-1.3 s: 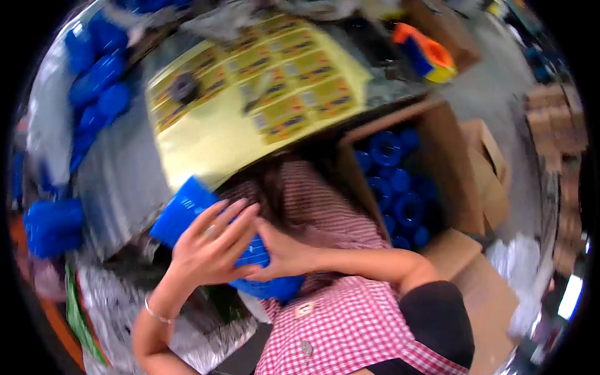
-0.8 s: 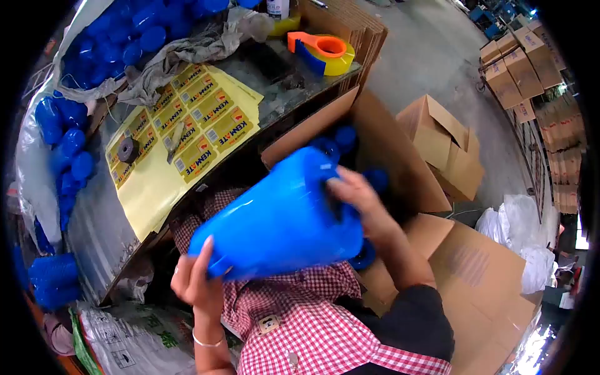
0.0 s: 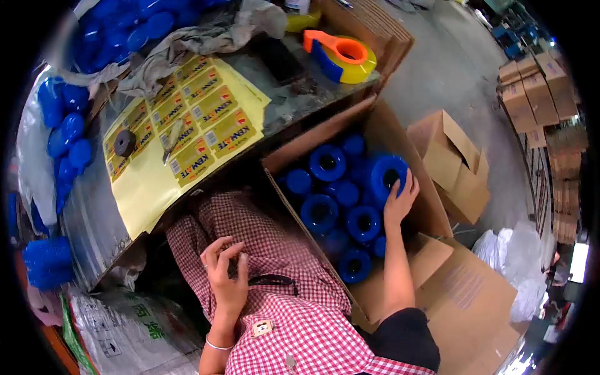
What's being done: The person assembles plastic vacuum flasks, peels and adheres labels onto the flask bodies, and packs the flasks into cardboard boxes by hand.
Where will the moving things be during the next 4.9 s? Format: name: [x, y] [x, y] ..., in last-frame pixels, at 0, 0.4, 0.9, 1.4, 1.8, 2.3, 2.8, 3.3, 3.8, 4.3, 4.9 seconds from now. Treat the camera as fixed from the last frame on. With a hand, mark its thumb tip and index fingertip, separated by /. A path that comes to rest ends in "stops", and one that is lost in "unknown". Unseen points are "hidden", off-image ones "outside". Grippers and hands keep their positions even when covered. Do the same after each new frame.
blue plastic vacuum flask: [387, 178] [365, 178] [365, 178] [365, 178] [365, 178] [365, 178] [365, 178] [365, 178] [365, 178] [365, 178] hidden
blue plastic vacuum flask: [49, 255] [49, 255] [49, 255] [43, 256] [96, 303] [158, 291] [212, 254] [205, 240] [197, 280] [181, 277] [150, 232]
blue plastic flask cap: [81, 154] [81, 154] [81, 154] [78, 151] [79, 151] [99, 307] [200, 229] [187, 198] [172, 276] hidden hidden
small flat knife: [172, 140] [172, 140] [172, 140] [172, 140] [172, 140] [172, 140] [172, 140] [172, 140] [172, 140] [186, 111] [203, 81]
left hand: [242, 259]/[239, 248] [248, 258]/[242, 247] [65, 233]/[57, 232] unknown
right hand: [398, 181]/[409, 170] [367, 188]/[383, 178] [190, 131]/[183, 116] [90, 169]/[74, 165] [85, 162]/[71, 147] [133, 320]/[90, 307] [191, 247]/[183, 209] [150, 209]/[190, 184] [182, 295]/[164, 257] [129, 196]/[133, 185] [191, 81]/[196, 78]

